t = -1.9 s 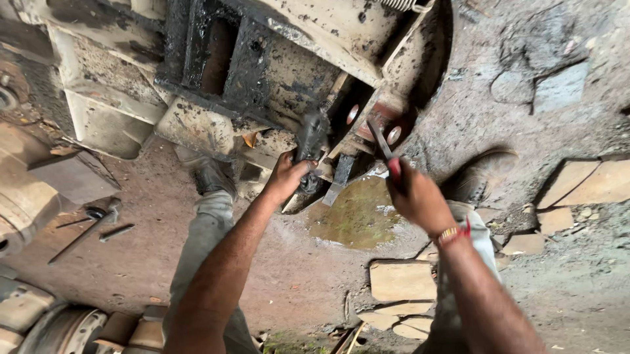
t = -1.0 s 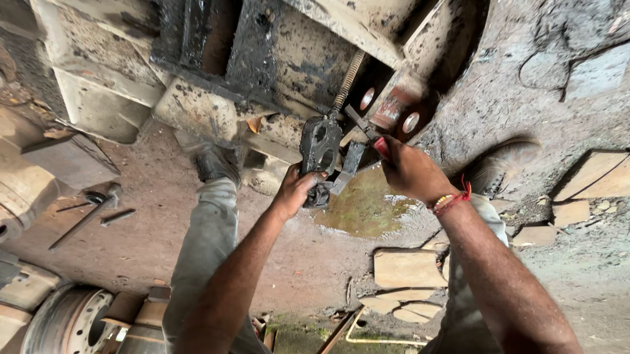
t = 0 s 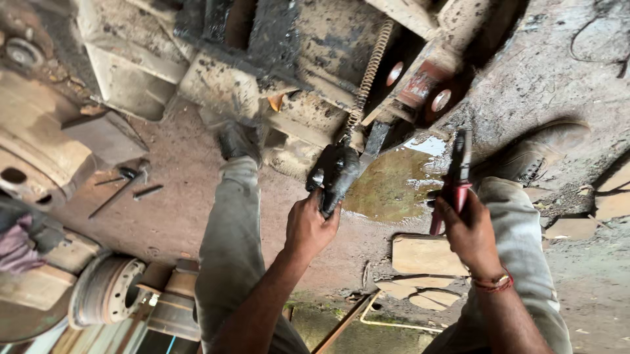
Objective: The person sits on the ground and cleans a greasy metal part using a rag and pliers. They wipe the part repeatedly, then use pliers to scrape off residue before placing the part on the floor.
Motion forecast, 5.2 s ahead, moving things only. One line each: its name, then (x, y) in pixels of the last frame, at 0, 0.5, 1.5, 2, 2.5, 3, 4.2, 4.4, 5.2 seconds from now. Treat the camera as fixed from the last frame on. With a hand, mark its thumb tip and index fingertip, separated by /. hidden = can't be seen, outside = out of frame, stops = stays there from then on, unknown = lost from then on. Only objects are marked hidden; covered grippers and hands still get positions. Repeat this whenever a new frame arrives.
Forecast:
greasy hook-shaped metal part: (336, 175) (329, 169) (319, 169) (324, 166) (319, 157) (316, 162) (314, 159) stops
red-handled pliers: (457, 184) (455, 184) (436, 182) (399, 162) (390, 150) (375, 136) (408, 96) (387, 133) (369, 140)
left hand: (334, 207)/(328, 197) (328, 208)/(315, 184) (325, 192)/(328, 189) (320, 189)/(328, 197) (308, 183)/(316, 187) (311, 185)/(319, 193) (287, 182)/(303, 184) (295, 183)/(309, 186) (303, 182)/(315, 185)
right hand: (441, 201)/(441, 194) (442, 203)/(445, 200) (426, 199)/(428, 190) (402, 186)/(406, 151) (408, 165)/(409, 160) (379, 161)/(386, 152) (402, 128)/(392, 118) (389, 161)/(389, 157) (371, 159)/(383, 154)

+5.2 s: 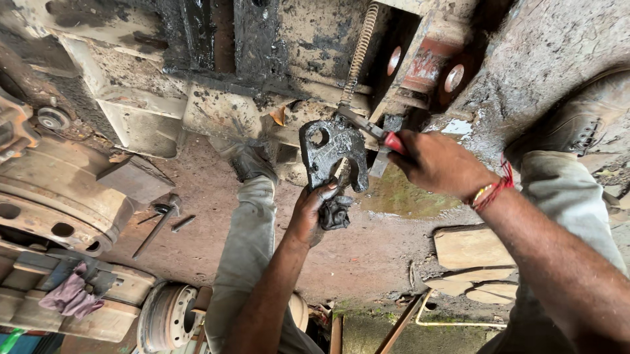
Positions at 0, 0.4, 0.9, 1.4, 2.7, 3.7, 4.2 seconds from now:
greasy hook-shaped metal part: (332, 160) (328, 164) (328, 158) (324, 159) (329, 163) (347, 161) (359, 158)
red-handled pliers: (384, 137) (404, 127) (392, 134) (388, 138) (389, 137) (390, 162) (406, 183)
left hand: (323, 187)/(337, 188) (336, 189)/(336, 195) (324, 186)/(336, 192) (310, 186)/(323, 182) (336, 191)/(335, 198) (345, 185)/(343, 179) (346, 189)/(342, 173)
right hand: (388, 157)/(402, 149) (409, 151)/(415, 135) (396, 159)/(401, 125) (391, 165)/(399, 162) (406, 156)/(402, 145) (390, 179)/(402, 176) (395, 198)/(394, 201)

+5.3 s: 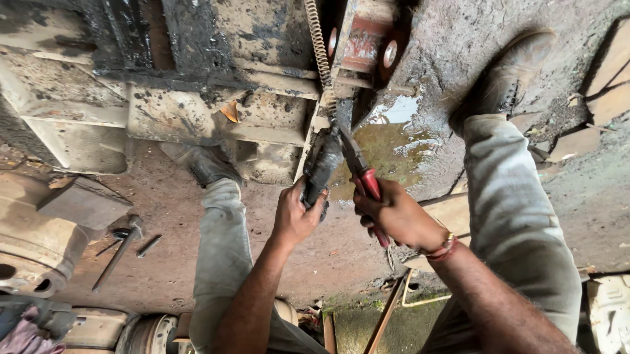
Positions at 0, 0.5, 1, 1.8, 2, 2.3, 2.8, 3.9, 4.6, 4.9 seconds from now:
greasy hook-shaped metal part: (322, 164) (330, 169) (325, 169) (317, 155) (313, 155) (308, 147) (324, 154) (302, 163) (294, 140) (300, 132)
red-handled pliers: (363, 175) (370, 181) (365, 171) (354, 151) (351, 139) (348, 130) (361, 169) (342, 158) (349, 109) (373, 85)
left hand: (321, 193)/(319, 186) (324, 197)/(319, 179) (325, 195)/(324, 194) (324, 188)/(311, 172) (318, 187)/(321, 180) (319, 172)/(311, 162) (317, 188)/(313, 177) (310, 194)/(313, 183) (303, 169)/(298, 159) (312, 179)/(296, 164)
right hand: (360, 200)/(363, 203) (366, 212)/(371, 211) (363, 194)/(374, 191) (357, 173)/(367, 168) (358, 164)/(364, 158) (349, 153)/(360, 157) (347, 182)/(354, 191) (336, 180)/(349, 190) (360, 130)/(358, 114) (407, 85)/(391, 59)

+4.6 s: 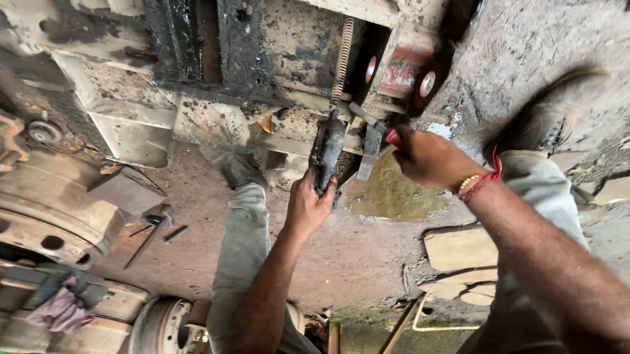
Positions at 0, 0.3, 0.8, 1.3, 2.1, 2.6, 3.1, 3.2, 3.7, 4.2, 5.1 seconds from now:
greasy hook-shaped metal part: (328, 152) (334, 145) (335, 92) (317, 56) (328, 72) (329, 113) (337, 104) (336, 103) (337, 101) (342, 99) (314, 68)
red-handled pliers: (387, 132) (413, 113) (429, 45) (432, 38) (415, 75) (413, 67) (405, 83) (409, 83) (408, 88) (415, 101) (442, 99)
left hand: (331, 181)/(328, 171) (338, 192)/(325, 175) (312, 123)/(315, 108) (298, 80)/(299, 71) (301, 107)/(299, 85) (328, 152)/(315, 131) (314, 139)/(315, 125) (316, 140)/(314, 126) (314, 140)/(312, 127) (319, 131)/(316, 115) (268, 68)/(281, 61)
right hand: (395, 153)/(394, 138) (447, 118)/(434, 92) (427, 64)/outside (446, 46)/outside (423, 94)/(433, 98) (441, 61)/(439, 53) (420, 100)/(438, 104) (419, 99)/(431, 104) (413, 104)/(421, 108) (407, 109)/(404, 121) (457, 106)/(461, 94)

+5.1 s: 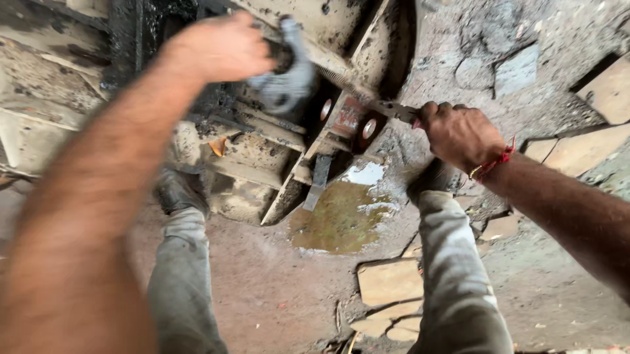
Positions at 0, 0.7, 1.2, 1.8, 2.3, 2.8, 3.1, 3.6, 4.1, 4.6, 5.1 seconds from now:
greasy hook-shaped metal part: (285, 73) (287, 210) (284, 191) (264, 210) (176, 261) (101, 336) outside outside outside outside outside
red-handled pliers: (411, 116) (404, 202) (388, 222) (424, 238) (457, 240) outside outside outside outside outside outside
left hand: (231, 68)/(247, 61) (296, 238)/(299, 228) (287, 220)/(298, 209) (259, 214)/(274, 213) (160, 263)/(168, 259) (88, 334)/(97, 330) (104, 350)/(121, 352) outside outside outside outside
right hand: (427, 124)/(427, 112) (401, 192)/(392, 188) (379, 225)/(374, 219) (411, 244)/(411, 241) (451, 256)/(462, 240) outside outside outside outside outside outside

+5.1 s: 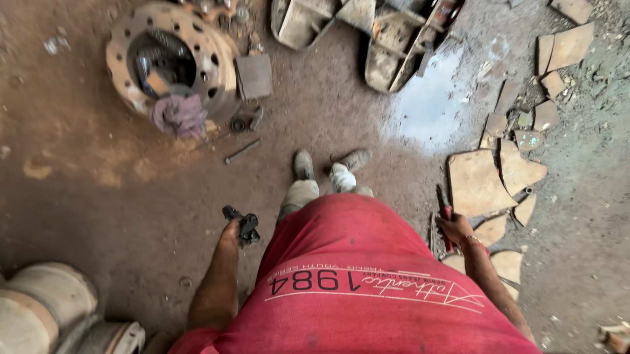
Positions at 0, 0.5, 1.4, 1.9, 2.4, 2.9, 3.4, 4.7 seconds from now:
greasy hook-shaped metal part: (242, 223) (250, 214) (250, 210) (255, 221) (256, 219) (255, 212) (233, 164) (152, 211)
red-handled pliers: (446, 213) (438, 214) (436, 224) (436, 196) (436, 192) (435, 196) (440, 167) (409, 202)
left hand: (241, 208)/(250, 210) (251, 203)/(259, 206) (249, 198)/(257, 203) (254, 209)/(262, 213) (254, 207)/(262, 213) (251, 197)/(262, 200) (221, 168)/(229, 170) (153, 207)/(159, 211)
right hand: (433, 215)/(436, 219) (428, 218)/(438, 226) (425, 228)/(430, 235) (426, 201)/(432, 208) (427, 199)/(434, 207) (421, 201)/(430, 205) (430, 175)/(438, 184) (394, 206)/(411, 211)

